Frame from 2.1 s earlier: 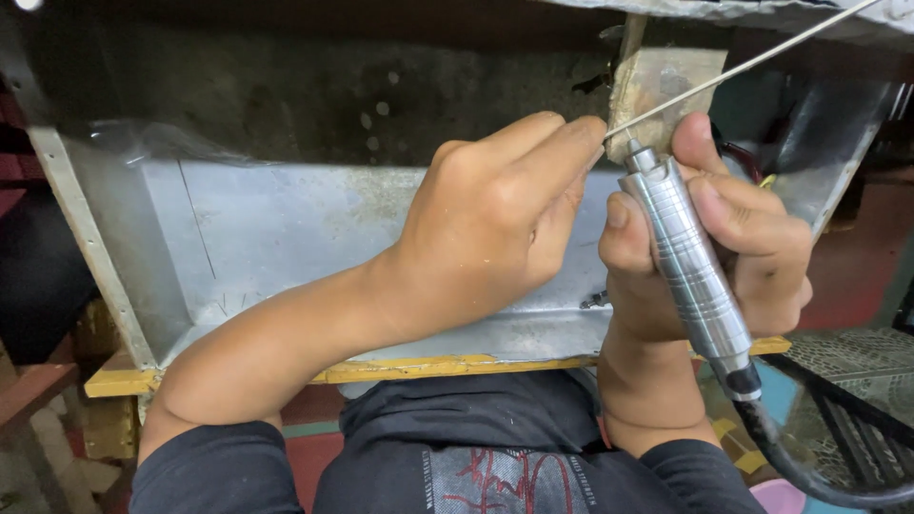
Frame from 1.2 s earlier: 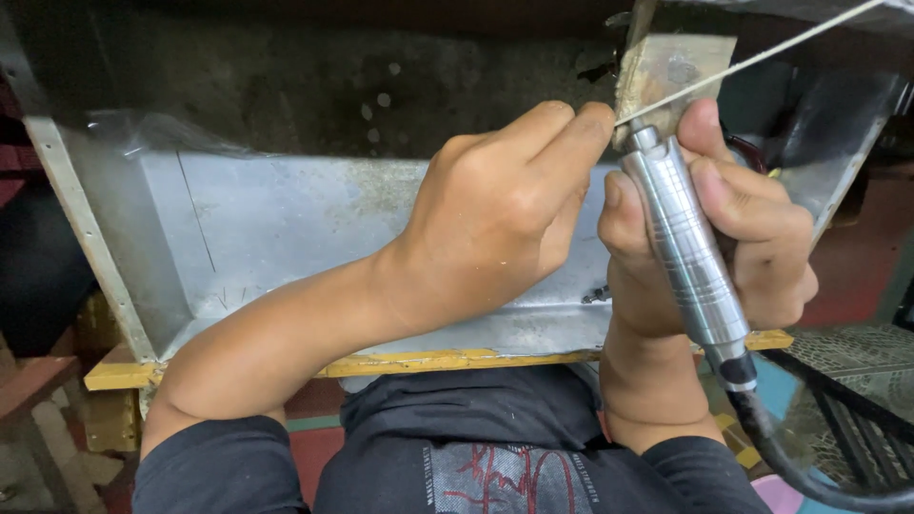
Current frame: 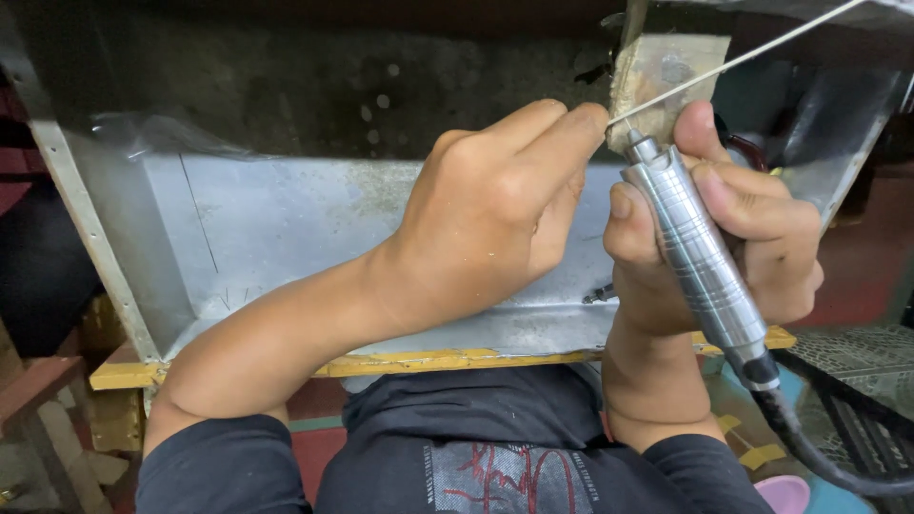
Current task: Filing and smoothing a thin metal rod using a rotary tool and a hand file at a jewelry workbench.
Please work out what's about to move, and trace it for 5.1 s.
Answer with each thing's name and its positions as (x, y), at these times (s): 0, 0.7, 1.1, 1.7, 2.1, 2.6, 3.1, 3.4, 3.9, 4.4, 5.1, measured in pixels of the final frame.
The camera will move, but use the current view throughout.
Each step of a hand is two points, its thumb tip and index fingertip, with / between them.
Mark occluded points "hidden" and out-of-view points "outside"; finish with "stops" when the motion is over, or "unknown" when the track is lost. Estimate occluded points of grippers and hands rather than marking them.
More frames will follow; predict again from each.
left hand: (555, 157)/(588, 146) (553, 161)/(591, 141) (566, 145)/(576, 169) (553, 155)/(594, 132) (557, 157)/(598, 127) (559, 154)/(598, 124) (552, 156)/(597, 138) (555, 156)/(597, 130) (552, 153)/(595, 131) (562, 150)/(599, 121) (568, 150)/(593, 149)

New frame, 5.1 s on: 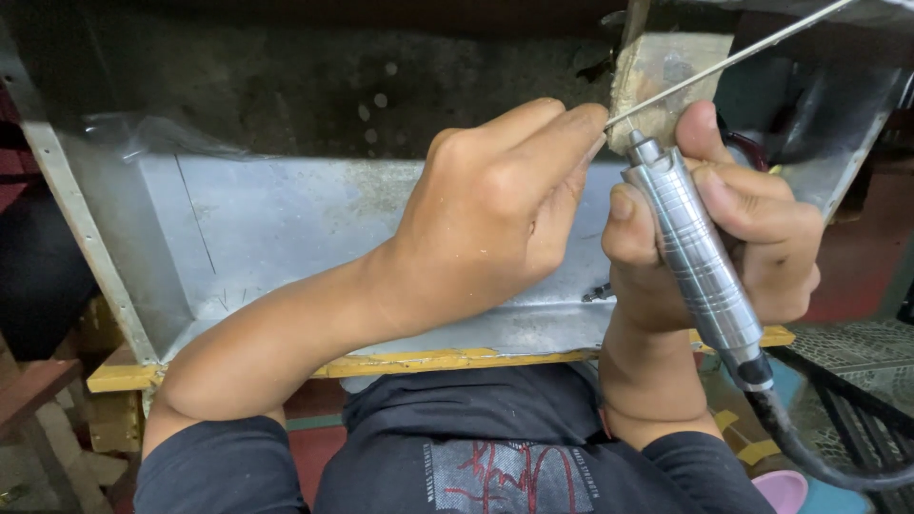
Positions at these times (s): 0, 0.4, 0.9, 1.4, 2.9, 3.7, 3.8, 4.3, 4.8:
thin flat metal rod: (717, 67) (717, 70) (717, 70) (715, 69) (749, 55) (724, 74) stops
left hand: (568, 149)/(593, 148) (555, 156)/(595, 135) (557, 159)/(595, 135) (549, 159)/(590, 137) (590, 143)/(614, 149) (563, 156)/(599, 128) (564, 156)/(600, 128) (565, 156)/(598, 130) (555, 153)/(596, 143)
right hand: (625, 190)/(709, 200) (615, 187)/(706, 198) (612, 182)/(704, 198) (621, 189)/(706, 199) (633, 210)/(713, 203) (616, 186)/(706, 201) (616, 178)/(709, 203) (620, 175)/(705, 204) (620, 192)/(706, 206)

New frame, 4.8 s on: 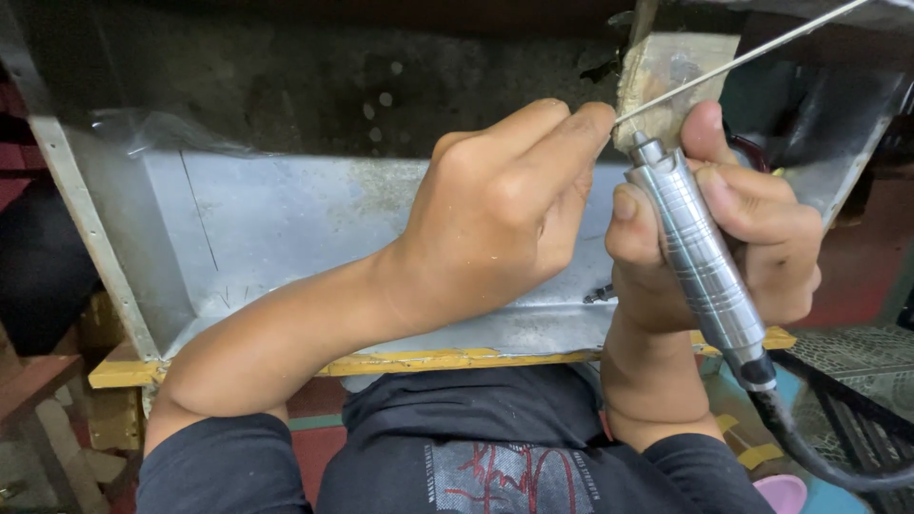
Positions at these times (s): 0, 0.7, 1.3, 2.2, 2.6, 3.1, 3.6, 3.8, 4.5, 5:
silver rotary tool handpiece: (697, 251) (697, 251) (702, 250) (694, 249) (694, 248) (701, 253) (690, 250) (694, 251) (758, 271) (830, 179)
left hand: (560, 148)/(601, 138) (571, 151)/(607, 118) (583, 145)/(606, 144) (561, 145)/(605, 122) (564, 145)/(606, 117) (566, 152)/(608, 121) (563, 149)/(607, 118) (565, 150)/(604, 120) (568, 149)/(605, 147) (522, 204)/(509, 101)
right hand: (625, 188)/(711, 203) (618, 186)/(706, 195) (638, 192)/(716, 202) (624, 162)/(709, 199) (622, 183)/(706, 197) (624, 197)/(713, 200) (613, 181)/(700, 196) (618, 187)/(703, 193) (696, 232)/(764, 214) (809, 85)/(791, 170)

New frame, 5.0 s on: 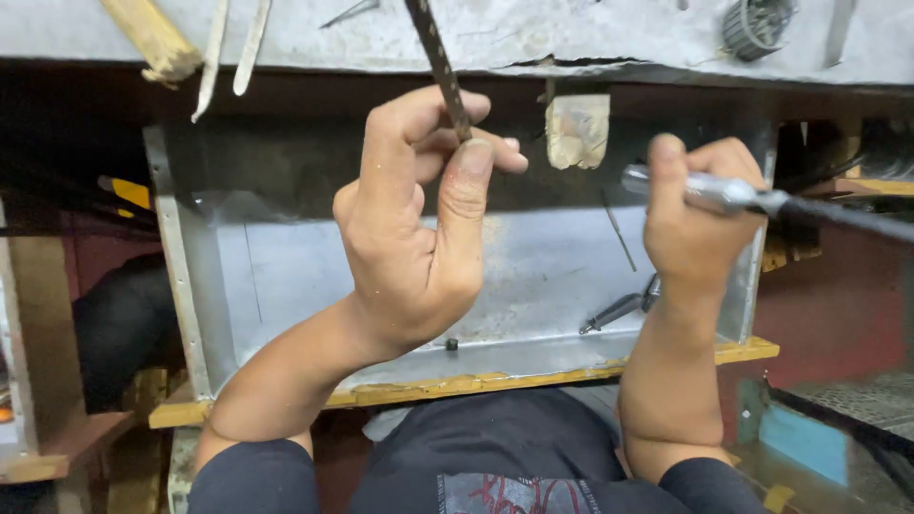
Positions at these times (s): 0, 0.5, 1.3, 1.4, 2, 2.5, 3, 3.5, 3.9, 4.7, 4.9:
thin flat metal rod: (440, 64) (478, 106) (490, 166) (492, 176) (504, 187) (499, 195) (502, 200) (510, 205) (519, 205) (573, 174) (552, 165)
silver rotary tool handpiece: (706, 191) (651, 254) (644, 287) (650, 288) (670, 282) (671, 282) (671, 280) (672, 280) (683, 278) (705, 269) (688, 266)
left hand: (475, 143)/(466, 108) (554, 207)/(535, 192) (581, 203)/(578, 208) (568, 194)/(565, 208) (576, 194)/(575, 194) (572, 204)/(581, 201) (592, 217)/(596, 204) (591, 225)/(594, 212) (594, 230)/(558, 281) (552, 191)/(566, 176) (541, 175)/(550, 164)
right hand: (672, 135)/(682, 190) (633, 204)/(634, 214) (621, 266)/(598, 260) (623, 268)/(601, 262) (643, 252)/(644, 238) (652, 260)/(646, 243) (661, 264)/(655, 242) (663, 260)/(657, 242) (679, 256)/(661, 247) (740, 271)/(700, 230) (702, 298)/(690, 231)

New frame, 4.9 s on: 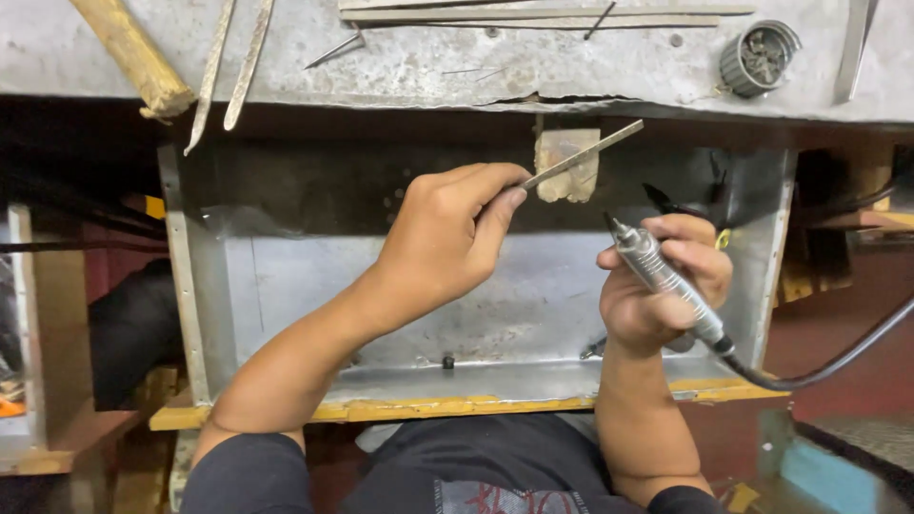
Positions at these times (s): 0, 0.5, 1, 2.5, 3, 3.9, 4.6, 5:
silver rotary tool handpiece: (667, 284) (643, 287) (577, 257) stops
left hand: (518, 194)/(527, 183) (510, 192)/(502, 214) (510, 192)/(518, 197) (514, 208)/(522, 184) (508, 210)/(519, 188) (508, 206)/(522, 182) stops
right hand: (677, 317)/(671, 247) (586, 260)/(650, 246) (534, 228)/(583, 211) (530, 217)/(582, 217) stops

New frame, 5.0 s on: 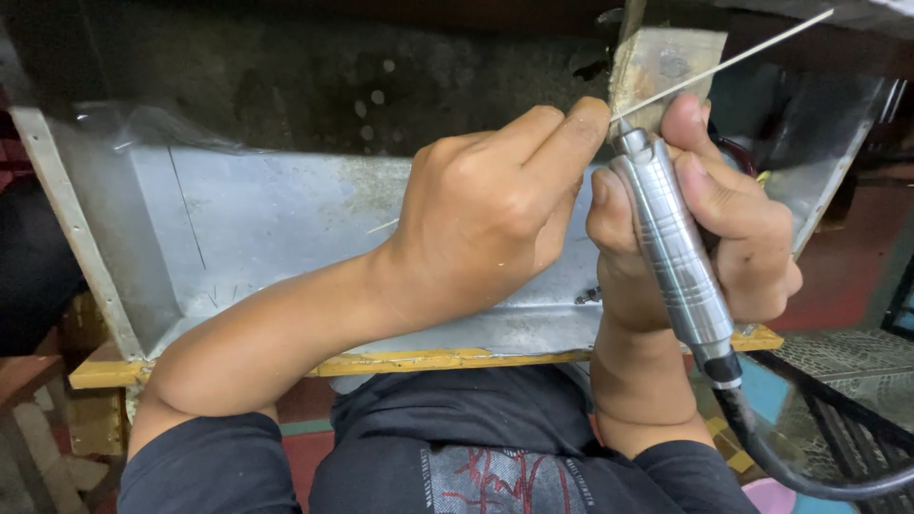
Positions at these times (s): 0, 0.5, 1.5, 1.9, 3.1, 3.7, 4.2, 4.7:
thin flat metal rod: (614, 119) (600, 121) (602, 120) (605, 121) (606, 119) (580, 120) (585, 124) (586, 126)
left hand: (556, 152)/(596, 119) (552, 164)/(592, 114) (552, 171)/(590, 112) (554, 167)/(592, 113) (548, 164)/(594, 103) (562, 135)/(589, 122) (574, 142)/(580, 132) (545, 163)/(563, 144)
right hand: (601, 183)/(685, 184) (608, 194)/(692, 190) (600, 185)/(690, 188) (604, 164)/(686, 188) (609, 176)/(692, 185) (623, 197)/(699, 194) (608, 195)/(686, 193) (602, 195)/(687, 189)

